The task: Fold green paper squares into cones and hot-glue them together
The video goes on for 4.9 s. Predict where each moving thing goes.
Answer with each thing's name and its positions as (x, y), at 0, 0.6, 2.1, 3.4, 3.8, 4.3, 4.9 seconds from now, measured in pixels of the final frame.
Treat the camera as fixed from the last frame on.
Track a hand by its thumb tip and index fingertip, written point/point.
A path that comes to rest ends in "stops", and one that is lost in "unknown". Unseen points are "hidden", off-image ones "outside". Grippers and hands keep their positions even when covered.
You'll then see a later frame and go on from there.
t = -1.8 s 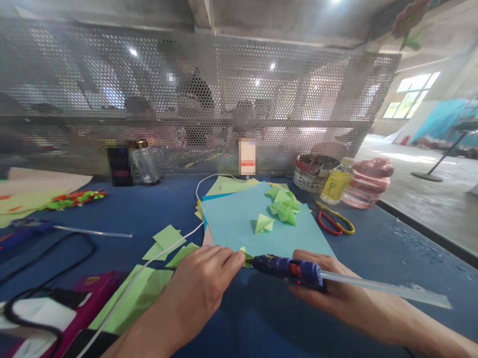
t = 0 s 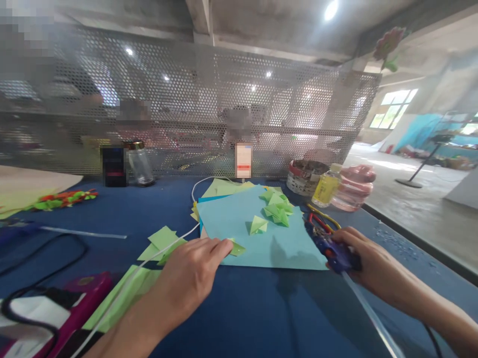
blue hot glue gun: (321, 251) (352, 240) (357, 244) stops
folded green paper piece: (235, 248) (236, 249) (241, 263) (236, 273) (236, 273) (237, 272) (240, 274)
green paper cone: (258, 226) (258, 226) (257, 249) (249, 271) (248, 272) (250, 275) (253, 273)
left hand: (216, 250)/(229, 257) (217, 251)/(227, 263) (229, 264)/(230, 275) (231, 274)/(231, 284) (231, 272)/(231, 281) (228, 271)/(226, 282) (230, 277)/(228, 288)

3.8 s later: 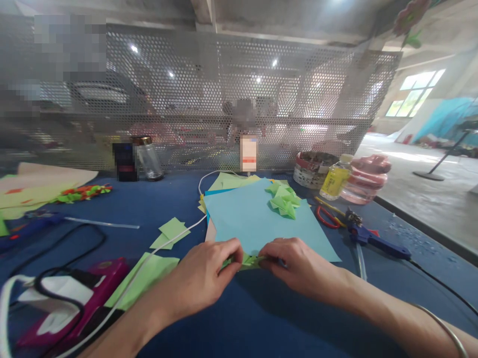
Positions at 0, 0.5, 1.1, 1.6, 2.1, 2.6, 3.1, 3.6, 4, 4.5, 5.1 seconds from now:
folded green paper piece: (242, 262) (243, 261) (246, 263) (245, 263) (246, 265) (246, 264) (242, 266) (240, 272) (241, 275) (248, 269) (238, 250)
green paper cone: (254, 262) (256, 264) (258, 262) (252, 266) (251, 269) (257, 266) (260, 264) (261, 270) (262, 274) (261, 271) (250, 251)
left hand: (237, 260)/(237, 269) (234, 260)/(233, 270) (236, 265)/(235, 275) (234, 265)/(232, 274) (234, 265)/(233, 275) (235, 266)/(235, 277) (241, 267)/(251, 254) (242, 270)/(246, 285) (242, 271)/(243, 287) (240, 266)/(243, 277) (227, 250)/(231, 256)
right hand: (268, 261)/(261, 269) (266, 267)/(268, 276) (256, 271)/(252, 265) (260, 261)/(257, 266) (261, 264)/(260, 274) (258, 270)/(256, 273) (261, 268)/(252, 251) (260, 274)/(247, 253) (258, 279)/(243, 256) (253, 287)/(244, 255) (266, 244)/(259, 233)

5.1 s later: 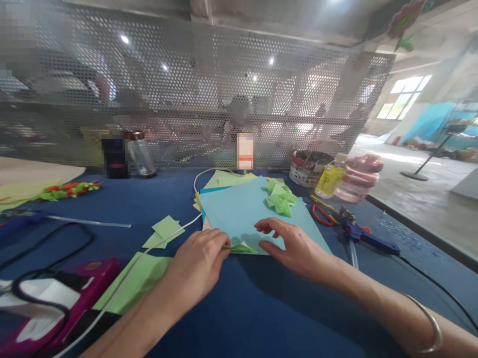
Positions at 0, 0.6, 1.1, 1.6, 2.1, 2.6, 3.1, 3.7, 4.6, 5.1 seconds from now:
blue hot glue gun: (361, 235) (361, 235) (361, 235) (361, 235) (361, 235) (361, 235) (361, 235) (361, 235) (327, 222) (289, 237)
folded green paper piece: (235, 248) (223, 248) (222, 246) (246, 231) (258, 230) (259, 250) (258, 247) stops
green paper cone: (247, 249) (244, 247) (242, 244) (264, 230) (273, 233) hidden hidden (274, 230) stops
chain of green paper cones: (176, 262) (176, 262) (208, 262) (214, 251) (227, 240) (237, 252) (245, 254) (241, 248) (239, 241) (236, 235)
left hand: (224, 248)/(228, 255) (222, 230)/(224, 236) (205, 269)/(203, 259) (204, 256)/(203, 262) (218, 241)/(223, 249) (231, 253)/(241, 254) (237, 257)/(247, 256) (233, 253)/(241, 255) (233, 241)/(235, 250) (231, 238)/(233, 248)
right hand: (263, 242)/(256, 231) (263, 240)/(257, 236) (246, 251)/(240, 239) (270, 230)/(267, 233) (279, 231)/(272, 227) (258, 253)/(251, 252) (259, 250)/(256, 254) unknown

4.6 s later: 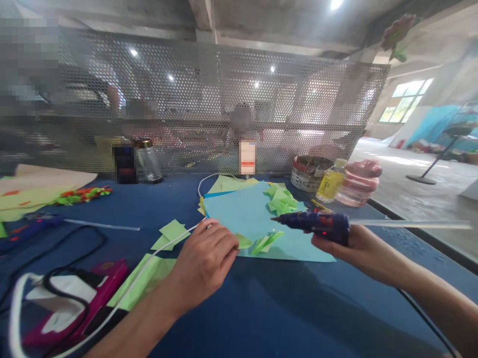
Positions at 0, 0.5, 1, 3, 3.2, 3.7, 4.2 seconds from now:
blue hot glue gun: (323, 225) (288, 238) (291, 245) (337, 240) (365, 239) (367, 245) (367, 245)
chain of green paper cones: (241, 242) (239, 238) (240, 240) (236, 231) stops
left hand: (236, 243)/(238, 251) (234, 240)/(235, 250) (234, 242)/(236, 253) (229, 233)/(230, 243) stops
right hand: (312, 239)/(307, 234) (283, 252)/(280, 242) (289, 260)/(286, 236) (343, 248)/(337, 237) (364, 245)/(369, 239) (293, 239)/(285, 236) (256, 236)/(253, 242)

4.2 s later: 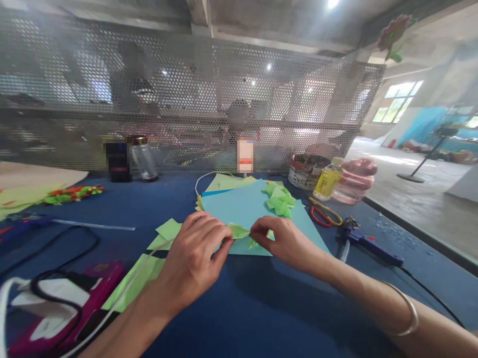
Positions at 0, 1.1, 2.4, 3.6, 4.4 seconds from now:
folded green paper piece: (253, 242) (257, 230) (260, 226) (256, 241) (252, 252)
green paper cone: (270, 235) (275, 231) hidden (278, 242) (275, 248)
chain of green paper cones: (236, 232) (230, 235) (217, 232) (233, 243) (229, 252)
left hand: (230, 233)/(230, 243) (234, 240)/(229, 248) (217, 224)/(212, 236) (237, 247)/(236, 253) (239, 248)/(237, 260)
right hand: (256, 234)/(253, 240) (259, 230)/(260, 230) (262, 227)/(263, 230) (259, 238)/(258, 241) (259, 245)/(257, 251)

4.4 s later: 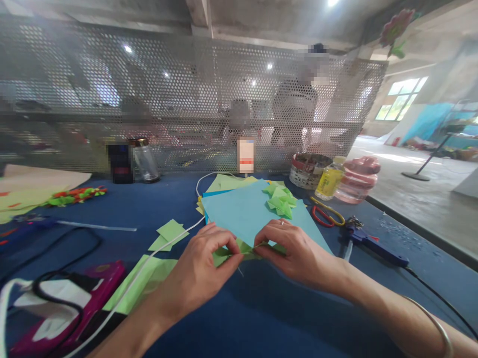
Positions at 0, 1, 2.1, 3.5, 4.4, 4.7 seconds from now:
folded green paper piece: (252, 253) (253, 250) (254, 263) (237, 233) (237, 229) (241, 234)
green paper cone: (276, 249) (265, 248) (267, 266) (252, 228) (255, 225) (260, 230)
chain of green paper cones: (229, 253) (231, 254) (232, 265) (214, 238) (212, 238) (217, 241)
left hand: (239, 249)/(237, 261) (236, 251)/(236, 263) (241, 258)/(243, 269) (222, 236)/(222, 240) (221, 234)/(221, 241) (227, 237)/(226, 245)
right hand: (259, 246)/(258, 252) (255, 256)/(250, 250) (254, 268)/(254, 268) (250, 250)/(250, 246) (318, 353)/outside outside

